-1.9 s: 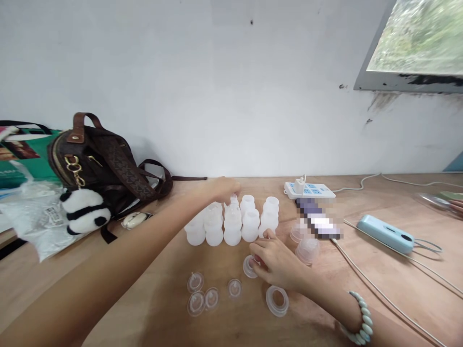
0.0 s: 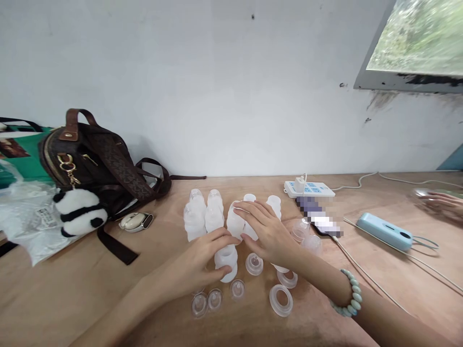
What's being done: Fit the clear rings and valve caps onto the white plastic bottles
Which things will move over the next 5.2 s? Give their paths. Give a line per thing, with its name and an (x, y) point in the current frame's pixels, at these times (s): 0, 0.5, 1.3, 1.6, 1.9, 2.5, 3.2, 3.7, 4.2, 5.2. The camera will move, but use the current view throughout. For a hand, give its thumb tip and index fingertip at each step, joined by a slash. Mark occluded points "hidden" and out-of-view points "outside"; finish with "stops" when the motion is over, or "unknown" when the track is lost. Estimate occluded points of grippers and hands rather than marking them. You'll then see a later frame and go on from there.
white plastic bottle: (226, 263) (226, 264) (229, 258) (227, 263) (232, 264) (228, 261) (227, 263) (232, 275) (231, 276) (226, 263)
clear ring with nipple: (254, 263) (254, 263) (259, 253) (257, 261) (262, 259) (258, 256) (256, 258) (262, 269) (262, 272) (257, 256)
clear dome cap: (301, 228) (301, 228) (301, 228) (301, 228) (301, 228) (301, 228) (301, 228) (301, 228) (301, 225) (272, 256)
left hand: (230, 267)/(244, 249) (230, 284)/(228, 265) (230, 258)/(227, 252) (229, 257)/(225, 257) (235, 276)/(231, 254) (230, 267)/(226, 253) (229, 266)/(225, 255) (234, 292)/(230, 261) (234, 294)/(231, 264) (227, 269)/(224, 253)
right hand: (244, 230)/(231, 212) (256, 239)/(251, 236) (263, 262)/(255, 245) (261, 268)/(250, 252) (263, 250)/(254, 245) (258, 268)/(253, 237) (258, 266)/(252, 246) (255, 276)/(261, 268) (291, 211)/(291, 222) (272, 259)/(262, 246)

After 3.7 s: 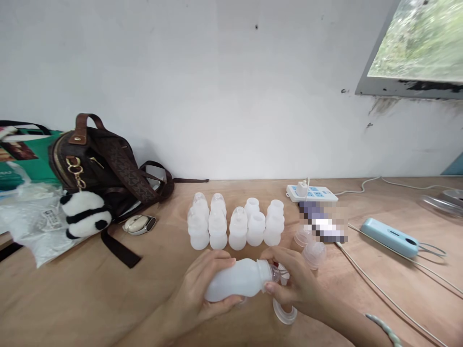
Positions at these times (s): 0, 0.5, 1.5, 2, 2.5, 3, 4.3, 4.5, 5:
white plastic bottle: (236, 280) (236, 280) (230, 268) (233, 284) (236, 286) (242, 275) (236, 209) stops
clear ring with nipple: (266, 275) (266, 277) (261, 261) (267, 281) (268, 285) (269, 273) (236, 202) stops
clear dome cap: (303, 235) (305, 230) (275, 261) (283, 283) (283, 285) (284, 274) (237, 199) stops
left hand: (237, 297)/(234, 266) (238, 300)/(234, 268) (231, 274)/(227, 258) (243, 296)/(237, 271) (244, 301)/(238, 273) (233, 287)/(242, 259) (223, 265)/(237, 254) (224, 265)/(235, 259) (197, 297)/(206, 292)
right hand: (259, 281)/(264, 273) (295, 215)/(295, 227) (277, 265)/(266, 251) (258, 325)/(250, 262) (263, 294)/(258, 257) (261, 293)/(275, 251) (247, 280)/(236, 259) (255, 266)/(245, 258) (282, 269)/(281, 261)

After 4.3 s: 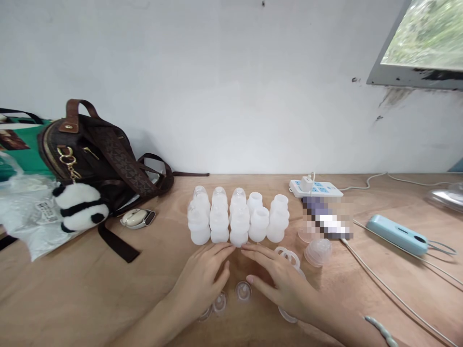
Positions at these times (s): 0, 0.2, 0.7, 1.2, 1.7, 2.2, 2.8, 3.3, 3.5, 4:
clear silicone nipple: hidden hidden (202, 284) (226, 272) (247, 267) (248, 269) (247, 267) stops
clear screw ring: (290, 258) (289, 259) (288, 259) (277, 247) (249, 266) (249, 270) (246, 267) stops
left hand: (225, 261)/(240, 249) (226, 261)/(237, 255) (198, 294)/(207, 288) (223, 281)/(227, 276) (248, 281)/(244, 272) (251, 283)/(247, 269) (250, 279)/(252, 264) (250, 279)/(249, 264) (250, 284)/(249, 269) (247, 281)/(250, 250)
right hand: (249, 277)/(238, 255) (259, 263)/(248, 254) (285, 265)/(284, 257) (276, 255)/(269, 246) (247, 279)/(243, 266) (251, 267)/(250, 270) (250, 265)/(248, 271) (249, 264)/(244, 273) (254, 261)/(250, 270) (255, 259)/(253, 267)

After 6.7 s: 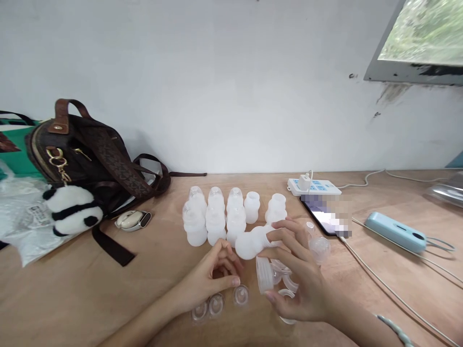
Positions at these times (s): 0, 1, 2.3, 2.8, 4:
clear silicone nipple: (276, 274) (279, 246) (276, 251) (276, 245) (277, 248)
clear screw ring: (265, 275) (269, 247) stops
white plastic bottle: (255, 242) (239, 254) (240, 255) (241, 256) (243, 257)
left hand: (243, 280)/(234, 261) (224, 252)/(228, 262) (224, 253)/(230, 260) (229, 260)/(232, 259) (234, 272)/(232, 257)
right hand: (265, 284)/(261, 263) (274, 256)/(263, 236) (271, 259)/(259, 243) (269, 253)/(261, 237) (269, 250)/(265, 241)

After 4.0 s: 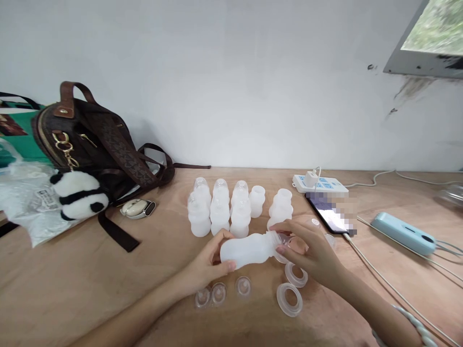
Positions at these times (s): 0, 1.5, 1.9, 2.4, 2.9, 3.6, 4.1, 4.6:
clear silicone nipple: (283, 242) (279, 238) (282, 244) (283, 239) (282, 246) (282, 243) (283, 249) (285, 253)
left hand: (238, 263)/(236, 249) (236, 254)/(236, 251) (239, 257)/(236, 250) (241, 260)/(236, 251) (242, 260)/(238, 252) (241, 262)/(237, 253) (239, 259)/(236, 255) (239, 267)/(235, 258)
right hand: (275, 244)/(270, 235) (272, 244)/(266, 234) (271, 245)/(269, 244) (270, 250)/(271, 237) (269, 245)/(278, 247) (273, 258)/(266, 231) (272, 261)/(271, 246) (271, 269)/(268, 247)

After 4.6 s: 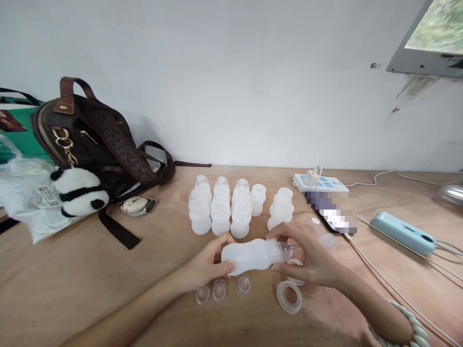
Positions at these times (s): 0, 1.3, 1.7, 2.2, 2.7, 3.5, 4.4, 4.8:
clear silicone nipple: (286, 251) (288, 246) (286, 241) (284, 239) (287, 252) (290, 219) (267, 199) (267, 199)
clear screw ring: (275, 251) (276, 248) (273, 244) (273, 243) (276, 253) (281, 225) (265, 205) (265, 205)
white plastic bottle: (247, 255) (249, 254) (247, 250) (247, 249) (247, 256) (266, 241) (261, 219) (261, 219)
clear dome cap: hidden hidden (310, 228) (307, 229) (291, 253) (291, 218) (267, 198) (267, 198)
left hand: (239, 265)/(235, 256) (240, 272)/(238, 253) (238, 265)/(239, 252) (237, 262)/(237, 252) (241, 269)/(237, 252) (247, 276)/(250, 249) (238, 294)/(245, 276) (206, 320)/(204, 284)
right hand: (272, 267)/(268, 245) (288, 239)/(280, 231) (306, 223)/(317, 225) (303, 233)/(293, 221) (268, 270)/(261, 241) (282, 232)/(281, 211) (284, 217)/(280, 220) (285, 251)/(293, 265)

